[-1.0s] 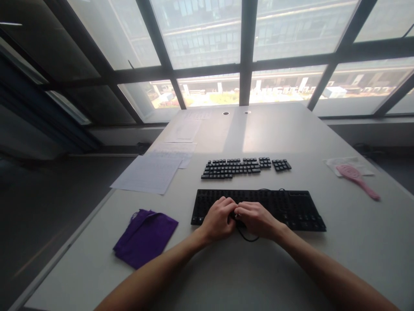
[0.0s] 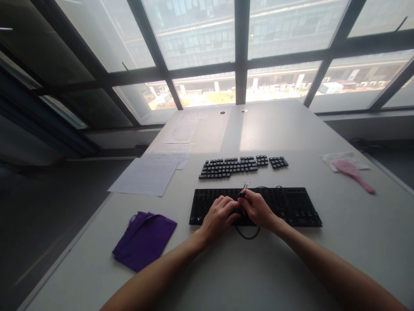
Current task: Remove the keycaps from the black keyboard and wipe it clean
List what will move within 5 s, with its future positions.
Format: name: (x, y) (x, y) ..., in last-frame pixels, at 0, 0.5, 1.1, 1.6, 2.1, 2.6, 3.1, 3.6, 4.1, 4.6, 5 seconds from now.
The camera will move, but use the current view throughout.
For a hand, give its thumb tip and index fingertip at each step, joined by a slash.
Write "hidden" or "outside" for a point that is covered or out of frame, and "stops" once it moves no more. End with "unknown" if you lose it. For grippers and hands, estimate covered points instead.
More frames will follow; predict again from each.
keycap puller with black handle: (243, 194) (246, 189) (247, 188) (246, 188) (247, 189) (242, 202) (253, 197) (252, 199) (254, 194) (257, 192) (256, 191)
black keycap: (237, 210) (234, 205) (233, 177) (231, 176) hidden hidden hidden hidden hidden hidden hidden
black keycap: hidden hidden hidden hidden hidden hidden hidden hidden (243, 210) (237, 175) (235, 174)
left hand: (238, 215)/(239, 209) (234, 206)/(235, 203) (236, 179)/(235, 180) (234, 177)/(233, 176) (235, 187)/(238, 187) (236, 206)/(241, 206) (242, 215)/(242, 211) (241, 215)/(245, 204) (242, 213)/(244, 210) (238, 179)/(237, 176) (237, 177)/(237, 173)
right hand: (240, 199)/(241, 204) (241, 194)/(241, 195) (241, 192)/(242, 196) (240, 193)/(241, 196) (244, 194)/(246, 198) (243, 207)/(244, 213) (247, 202)/(247, 205) (247, 204)/(246, 208) (249, 196)/(250, 201) stops

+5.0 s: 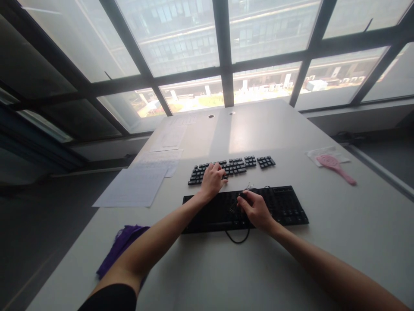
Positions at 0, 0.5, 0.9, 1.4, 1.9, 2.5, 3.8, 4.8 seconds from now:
keycap puller with black handle: (243, 194) (246, 192) (240, 198) (236, 212) (245, 200) (243, 196) (252, 189) (242, 209)
black keycap: hidden hidden hidden hidden hidden (238, 215) (227, 175) hidden
left hand: (227, 180)/(226, 177) (227, 179)/(226, 176) (232, 209)/(235, 208) (237, 223)/(238, 218) (238, 219)/(238, 211) (237, 218)/(240, 213) (231, 178)/(229, 176) (243, 225)/(241, 218)
right hand: (237, 198)/(240, 203) (241, 196)/(242, 202) (237, 206)/(239, 211) (238, 214)/(237, 222) (241, 206)/(240, 209) (238, 203)/(241, 207) (246, 192)/(247, 198) (242, 211)/(243, 218)

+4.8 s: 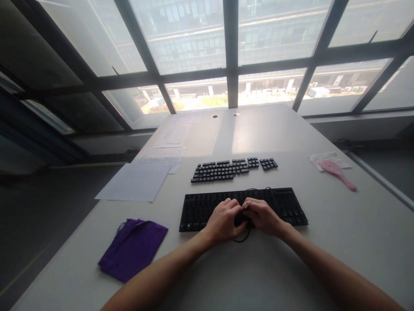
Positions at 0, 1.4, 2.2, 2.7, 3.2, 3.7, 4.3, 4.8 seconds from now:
keycap puller with black handle: (245, 208) (251, 192) (252, 191) (265, 184) (266, 195) (263, 203) (266, 201) (272, 193)
left hand: (245, 224)/(243, 217) (241, 185)/(240, 181) (238, 180)/(237, 176) (245, 182)/(243, 183) (252, 217)/(253, 213) stops
right hand: (245, 210)/(246, 217) (247, 196)/(248, 200) (248, 195)/(248, 200) (261, 187)/(260, 191) (262, 200)/(261, 203) (261, 209)/(260, 214) (261, 206)/(260, 211) (267, 196)/(265, 200)

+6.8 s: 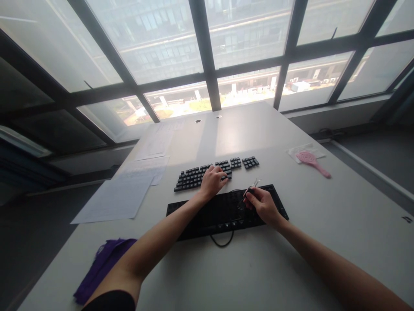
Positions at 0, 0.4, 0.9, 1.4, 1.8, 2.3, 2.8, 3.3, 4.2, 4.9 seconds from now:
keycap puller with black handle: (250, 190) (251, 189) (250, 189) (253, 189) (238, 197) (239, 211) (240, 212) (239, 212) (242, 209) (240, 211)
left hand: (227, 179)/(227, 177) (226, 177)/(226, 175) (218, 181)/(218, 179) (221, 183)/(221, 181) (231, 215)/(234, 215) (229, 217)/(229, 219) (229, 217)/(230, 219) (230, 216)/(229, 219) (226, 219)/(232, 217) (226, 220)/(231, 220)
right hand: (246, 193)/(245, 198) (246, 193)/(246, 198) (246, 193)/(245, 199) (249, 192)/(247, 197) (243, 205)/(239, 206) (242, 214)/(243, 217) (243, 217)/(244, 217) stops

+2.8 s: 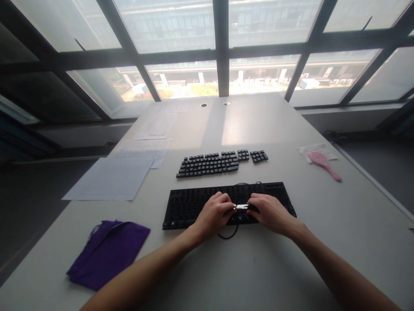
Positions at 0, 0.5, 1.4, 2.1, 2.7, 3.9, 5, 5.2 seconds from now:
keycap puller with black handle: (246, 206) (246, 206) (249, 203) (246, 205) (244, 205) (279, 182) (263, 208) (273, 202)
left hand: (236, 210)/(235, 213) (236, 210)/(235, 212) (232, 212)/(238, 211) (232, 214)/(237, 213) (234, 214)/(236, 215) (239, 215)/(241, 214) (262, 219)/(262, 213) (268, 222)/(263, 213)
right hand: (249, 211)/(250, 212) (250, 211)/(250, 212) (251, 208)/(253, 212) (251, 211)/(253, 214) (251, 209)/(251, 214) (275, 187)/(269, 188) (265, 211)/(263, 219) (265, 209)/(266, 214)

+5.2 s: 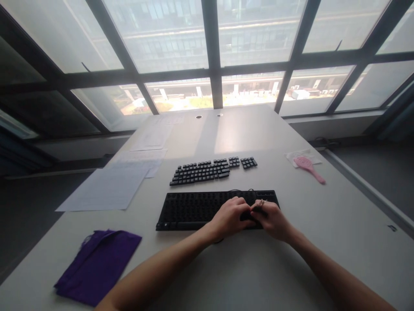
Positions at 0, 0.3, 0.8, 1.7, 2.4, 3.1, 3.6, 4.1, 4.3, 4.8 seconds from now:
keycap puller with black handle: (259, 205) (263, 202) (262, 201) (269, 196) (280, 186) (271, 202) (269, 201) (274, 200) (279, 197) (287, 199)
black keycap: hidden (250, 212) (250, 209) (239, 171) stops
left hand: (255, 225)/(251, 216) (252, 218)/(252, 213) (249, 216)/(250, 203) (239, 173)/(240, 172) (241, 176)/(242, 170) (255, 207)/(262, 209) (255, 209)/(263, 210) (266, 218)/(267, 214) (267, 215)/(267, 212) (270, 212)/(266, 205)
right hand: (252, 212)/(253, 216) (255, 207)/(254, 211) (252, 206)/(251, 209) (259, 197)/(258, 201) (273, 188)/(268, 194) (267, 208)/(265, 211) (266, 207)/(265, 210) (270, 204)/(268, 209) (274, 199)/(272, 205) (281, 202)/(275, 205)

